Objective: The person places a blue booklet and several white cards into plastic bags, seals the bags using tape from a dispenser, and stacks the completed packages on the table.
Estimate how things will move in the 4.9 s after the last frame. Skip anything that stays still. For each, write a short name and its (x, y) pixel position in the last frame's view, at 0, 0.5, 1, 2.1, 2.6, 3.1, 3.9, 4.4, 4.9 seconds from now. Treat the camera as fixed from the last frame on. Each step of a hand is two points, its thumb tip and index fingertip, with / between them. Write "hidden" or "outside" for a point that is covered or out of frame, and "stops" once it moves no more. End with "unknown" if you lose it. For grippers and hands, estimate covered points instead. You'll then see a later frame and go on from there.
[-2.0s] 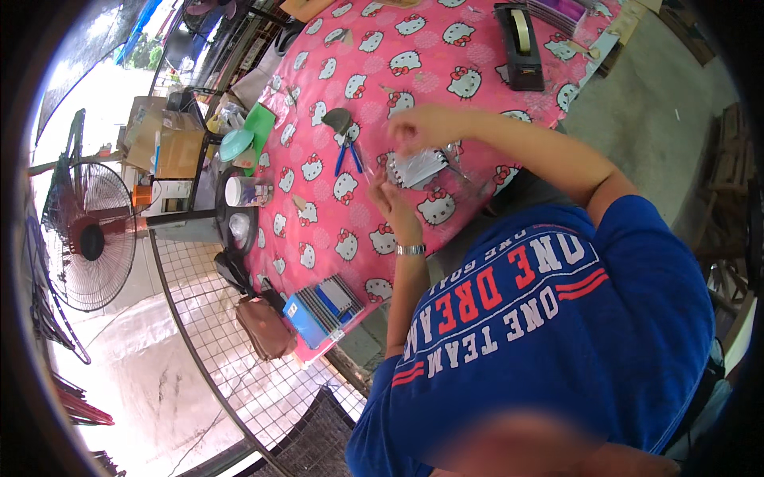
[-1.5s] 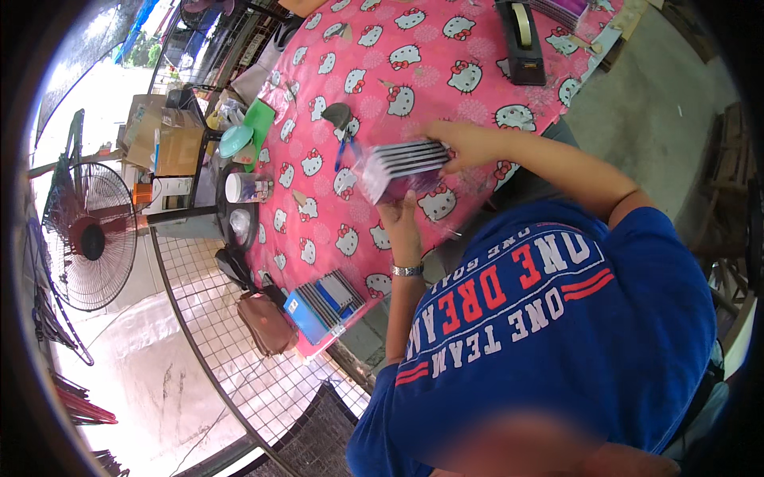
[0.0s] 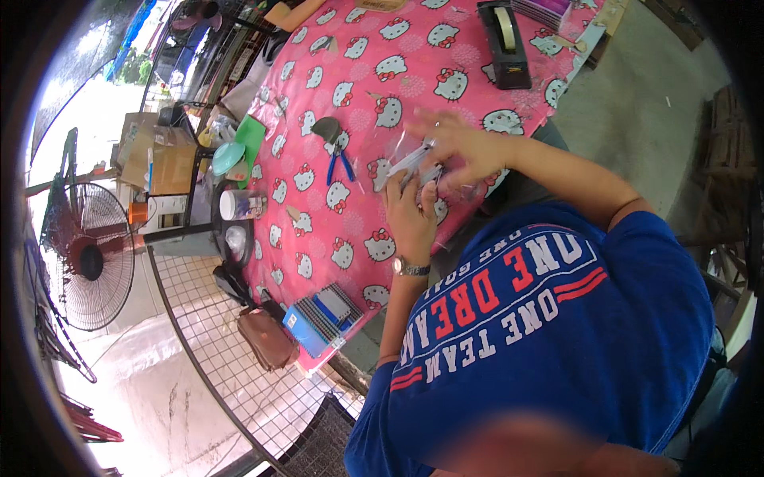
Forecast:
left hand: (430, 184)/(420, 174) (466, 190)/(436, 162) (458, 191)/(434, 164) (416, 186)/(394, 159) (417, 188)/(407, 173) (405, 176)/(397, 171) (410, 175)/(402, 158) (408, 173)/(401, 158) (413, 177)/(402, 156)
right hand: (444, 185)/(425, 165) (516, 58)/(512, 63) (426, 152)/(431, 153) (416, 153)/(407, 142) (426, 184)/(404, 161) (442, 113)/(437, 95) (519, 58)/(518, 60) (414, 127)/(428, 128) (409, 157)/(426, 156)

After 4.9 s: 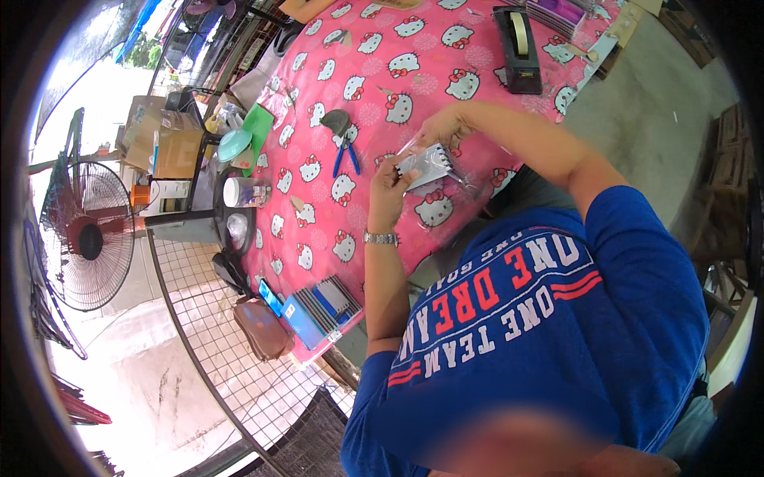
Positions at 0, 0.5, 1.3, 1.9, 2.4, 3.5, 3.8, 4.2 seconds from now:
plastic-wrapped stack of purple spiral notebooks: (425, 168) (434, 162) (394, 168) (376, 179) (421, 148) outside stops
clear plastic wrapping sheet: hidden (460, 173) (457, 172) (447, 146) (453, 134) (462, 132) (458, 141) (442, 148)
left hand: (419, 175)/(410, 154) (447, 170)/(423, 134) (357, 178)/(368, 169) (357, 200)/(372, 183) (391, 162)/(410, 148) (474, 176)/(467, 157) (469, 178)/(460, 161) (432, 192)/(413, 182)
right hand: (416, 156)/(433, 155) (462, 161)/(462, 152) (462, 133)/(448, 113) (438, 147)/(429, 130) (431, 133)/(435, 109) (562, 0)/(578, 7) (502, 57)/(503, 41) (464, 164)/(463, 157)

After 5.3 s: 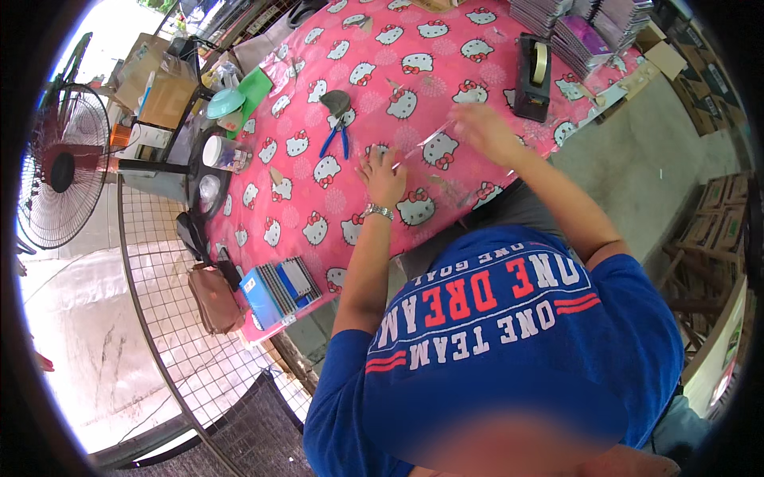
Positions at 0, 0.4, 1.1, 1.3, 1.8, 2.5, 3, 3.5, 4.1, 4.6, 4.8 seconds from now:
stack of spiral notebooks with blue cover: (266, 296) (266, 296) (266, 296) (266, 296) (268, 295) (326, 196) (421, 139) stops
blue-handled pliers: (335, 137) (327, 147) (425, 211) (425, 211) (425, 211) (425, 211) (425, 211) (425, 211) (411, 211) (399, 226) (419, 226)
clear plastic wrapping sheet: (427, 155) (404, 146) (412, 142) stops
left hand: (404, 167)/(393, 147) (335, 161)/(329, 164) (417, 238)/(408, 228) (303, 250)/(280, 254) (262, 323)/(283, 312) (309, 223)/(317, 215) (404, 149)/(403, 151) (397, 147)/(397, 149) (418, 224)/(399, 208) (397, 220)/(393, 227) (420, 222)/(407, 221)
right hand: (464, 127)/(458, 113) (450, 174)/(440, 163) (451, 173)/(441, 160) (455, 163)/(445, 148) (439, 169)/(427, 151) (414, 127)/(409, 134) (439, 114)/(446, 120) (435, 122)/(441, 123) (447, 217)/(451, 207) (444, 203)/(444, 200) (434, 187)/(437, 187)

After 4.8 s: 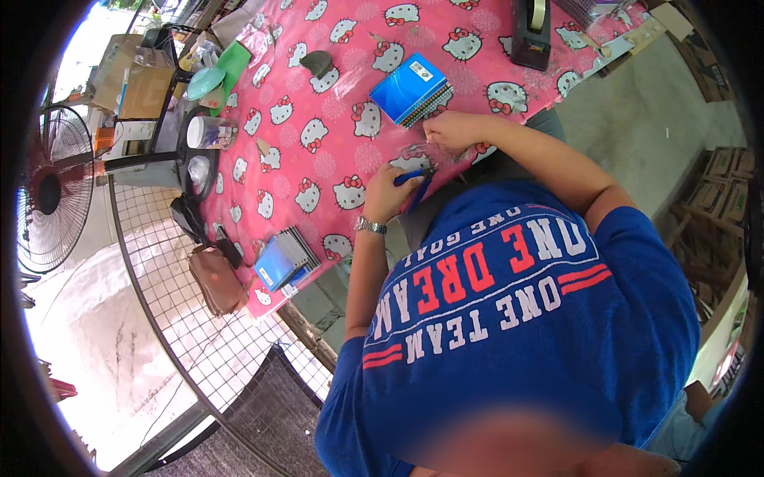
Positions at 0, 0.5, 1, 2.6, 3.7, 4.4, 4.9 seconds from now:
stack of spiral notebooks with blue cover: (411, 91) (411, 91) (411, 91) (404, 96) (388, 91) (393, 86) (394, 93)
left hand: (419, 178)/(404, 178) (408, 149)/(401, 136) (358, 127)/(350, 124) (404, 100)/(399, 88) (325, 140)/(316, 133) (375, 93)/(362, 82) (376, 94)/(365, 83)
right hand: (431, 140)/(435, 141) (437, 146)/(427, 133) (455, 58)/(450, 54) (393, 73)/(392, 68) (375, 83)/(373, 82) (382, 82)/(381, 79) (380, 85)/(380, 85)

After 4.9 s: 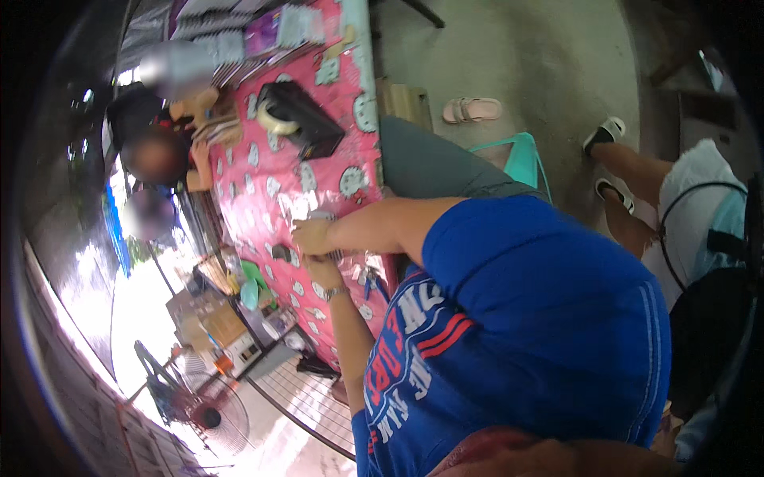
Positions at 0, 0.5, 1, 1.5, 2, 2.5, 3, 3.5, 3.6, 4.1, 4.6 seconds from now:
stack of spiral notebooks with blue cover: (322, 236) (323, 231) (320, 225) (319, 228) (320, 229) (323, 233) (326, 233) (320, 229) (322, 225) (317, 267) (321, 275)
clear plastic wrapping sheet: (316, 229) (321, 222) (318, 219) (320, 224) (319, 227) (323, 234) (324, 234) (318, 230) (321, 227) (317, 267) (318, 274)
left hand: (316, 247)/(306, 244) (318, 241)/(311, 237) (318, 236)/(320, 238) (328, 230)/(330, 233) (338, 232)/(319, 234) (338, 233)/(323, 233) (340, 233)/(318, 237) (345, 231)/(314, 236) (340, 229)/(307, 236) (335, 264)/(318, 279) (341, 282)/(317, 287)
right hand: (307, 248)/(308, 245) (348, 253)/(324, 242) (345, 250)/(321, 239) (318, 121)/(321, 103) (336, 147)/(338, 149) (323, 234)/(322, 222) (330, 231)/(329, 217) (301, 217)/(296, 200) (306, 226)/(305, 204) (296, 265)/(300, 253) (340, 279)/(312, 258)

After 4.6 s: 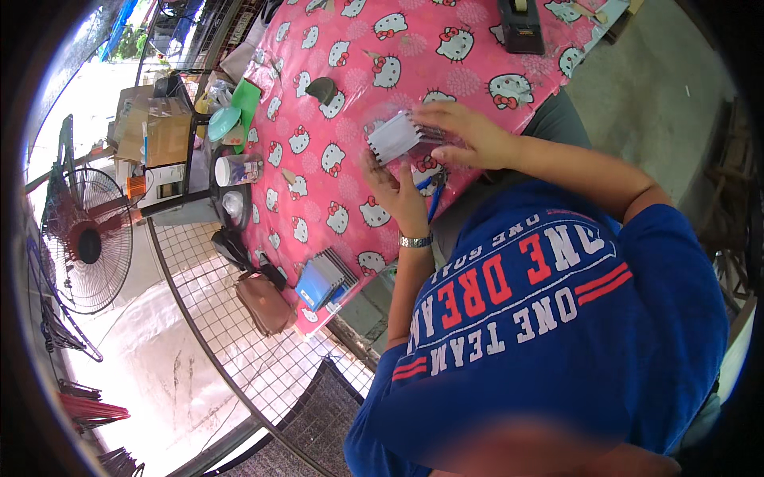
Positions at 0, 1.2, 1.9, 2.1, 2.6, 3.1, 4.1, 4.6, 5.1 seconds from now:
left hand: (406, 163)/(367, 149) (432, 161)/(414, 127) (426, 164)/(409, 128) (402, 164)/(398, 138) (391, 162)/(378, 128) (385, 150)/(380, 141) (389, 144)/(382, 121) (389, 141)/(383, 119) (405, 180)/(407, 175)
right hand: (437, 156)/(419, 110) (534, 26)/(535, 30) (398, 128)/(411, 104) (396, 111)/(408, 92) (401, 153)/(385, 135) (391, 123)/(377, 99) (444, 72)/(448, 74) (386, 127)/(405, 115) (382, 163)/(362, 137)

